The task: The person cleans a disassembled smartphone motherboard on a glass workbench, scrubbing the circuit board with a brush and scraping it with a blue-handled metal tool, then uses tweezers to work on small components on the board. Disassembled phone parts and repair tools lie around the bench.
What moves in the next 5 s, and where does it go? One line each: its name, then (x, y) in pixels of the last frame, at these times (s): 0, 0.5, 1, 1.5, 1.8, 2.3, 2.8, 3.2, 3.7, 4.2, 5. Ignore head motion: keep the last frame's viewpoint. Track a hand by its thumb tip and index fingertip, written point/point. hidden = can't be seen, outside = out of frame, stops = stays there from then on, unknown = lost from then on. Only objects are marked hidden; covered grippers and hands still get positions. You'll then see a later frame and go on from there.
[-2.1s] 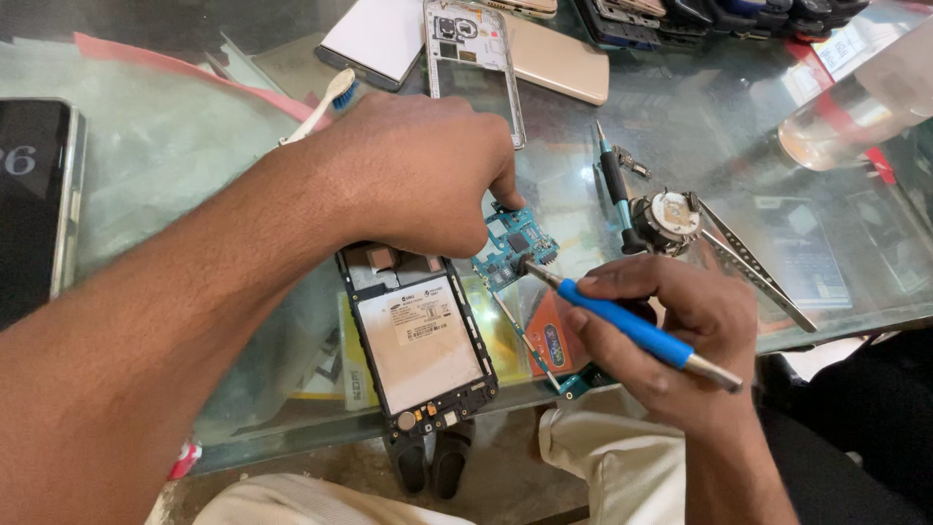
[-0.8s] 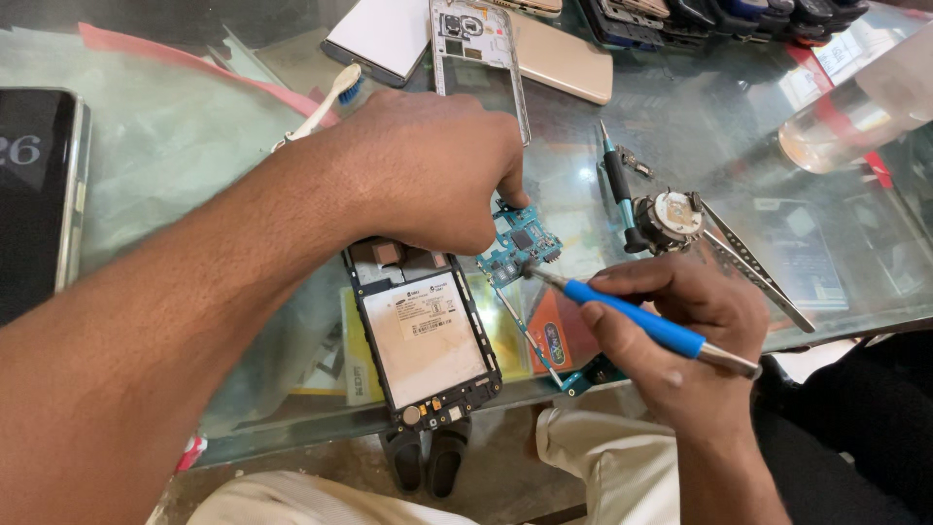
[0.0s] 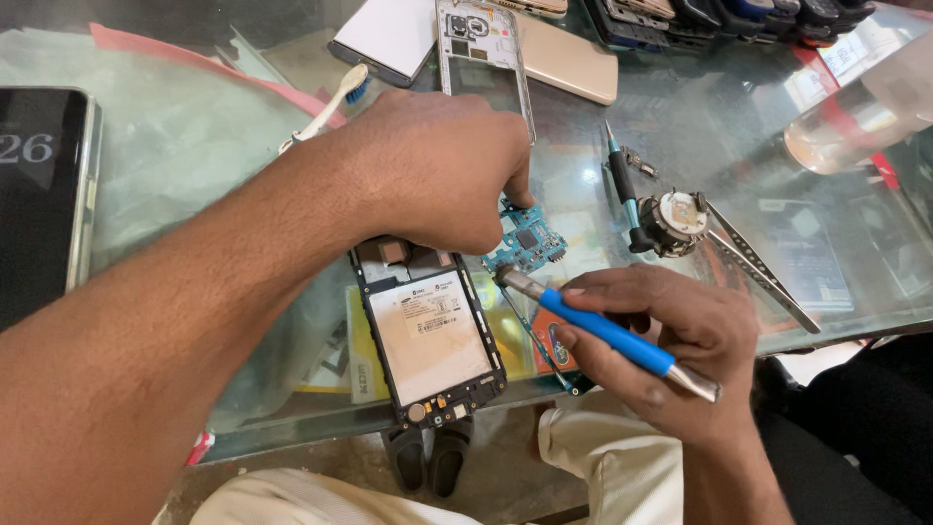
blue-handled double-ended brush tool: (608, 334) (680, 357) (663, 378) (740, 449) (711, 447) (661, 420) (691, 411) (696, 380) (704, 367) (721, 333) (711, 367)
blue phone motherboard: (520, 254) (520, 254) (520, 254) (520, 254) (515, 250) (516, 214) (565, 306) stops
left hand: (461, 225)/(511, 206) (461, 225)/(509, 203) (460, 224)/(509, 206) (456, 224)/(503, 199) (440, 224)/(496, 200) (482, 227)/(535, 207) (523, 321)/(572, 295) (537, 304)/(581, 290) (542, 307)/(582, 288) (539, 309)/(579, 296) (539, 308)/(577, 298)
right hand: (575, 324)/(584, 294) (607, 350)/(612, 321) (631, 375)/(626, 352) (686, 418)/(690, 391) (653, 410)/(665, 393) (606, 380)/(620, 367) (649, 375)/(667, 351) (646, 357)/(644, 317) (626, 336)/(630, 307) (621, 317)/(625, 295) (623, 324)/(629, 306)

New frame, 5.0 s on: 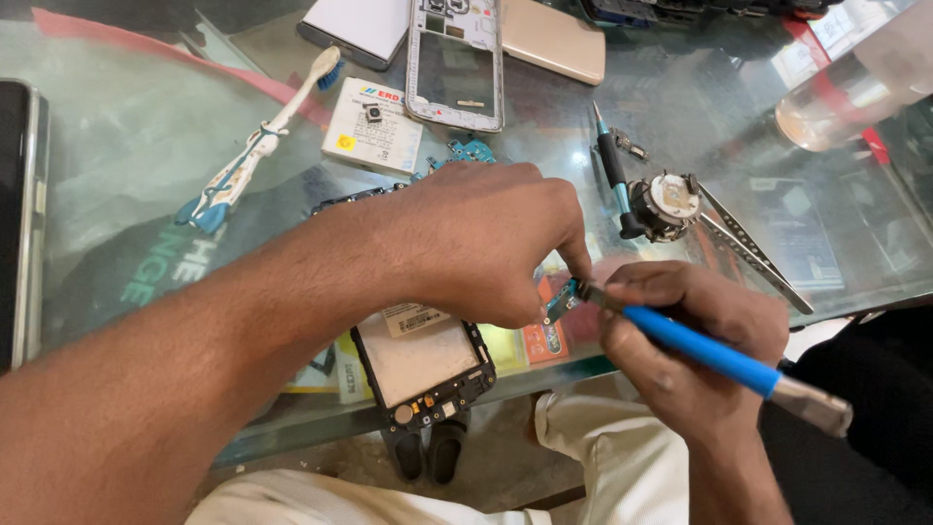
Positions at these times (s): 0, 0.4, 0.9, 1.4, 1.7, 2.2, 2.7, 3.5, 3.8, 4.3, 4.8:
blue-handled double-ended brush tool: (704, 351) (764, 316) (705, 201) (541, 191) (554, 185) stops
perforated metal tweezers: (749, 249) (749, 249) (749, 249) (749, 249) (749, 249) (729, 341) (652, 339) (759, 342) (768, 355) (804, 284) (723, 373)
blue phone motherboard: (560, 299) (554, 302) (507, 337) (507, 337) (507, 337) (507, 337) (507, 337) (507, 337) (507, 337) (507, 337) (547, 305)
left hand: (531, 298)/(569, 285) (519, 299)/(570, 281) (545, 171)/(564, 146) (510, 95)/(519, 90) (507, 102)/(516, 95) (552, 255)/(572, 221) (596, 267)/(588, 259) (617, 215)/(611, 205) (619, 244)/(611, 227) (520, 317)/(556, 290) (503, 311)/(544, 292)
right hand: (616, 310)/(621, 292) (676, 275)/(693, 258) (634, 249)/(671, 184) (673, 246)/(690, 228) (723, 250)/(752, 220) (722, 347)/(734, 295) (625, 357)/(649, 295) (712, 427)/(719, 274) (725, 316)/(707, 270) (799, 269)/(766, 267) (622, 338)/(649, 319)

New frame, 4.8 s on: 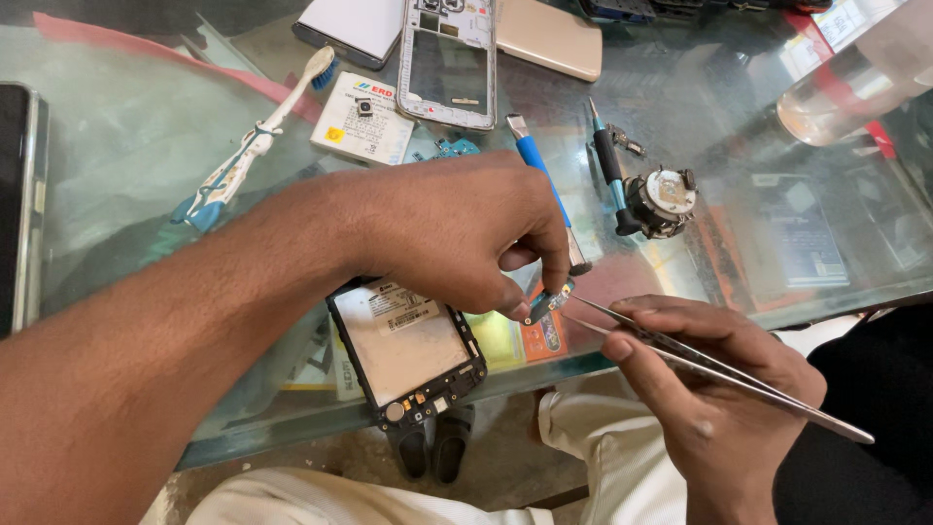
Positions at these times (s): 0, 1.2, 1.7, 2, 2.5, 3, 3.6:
perforated metal tweezers: (720, 370) (700, 405) (697, 384) (715, 396) (707, 405) (712, 403) (737, 394)
left hand: (501, 309)/(543, 290) (517, 303)/(563, 291) (519, 305)/(564, 291) (517, 309)/(562, 289) (518, 307)/(560, 285) (519, 303)/(559, 289) (514, 304)/(561, 295)
right hand: (622, 336)/(649, 317) (599, 336)/(629, 344) (588, 345)/(605, 307) (594, 334)/(605, 319) (589, 333)/(602, 332) (595, 332)/(610, 332) (619, 334)/(630, 328)

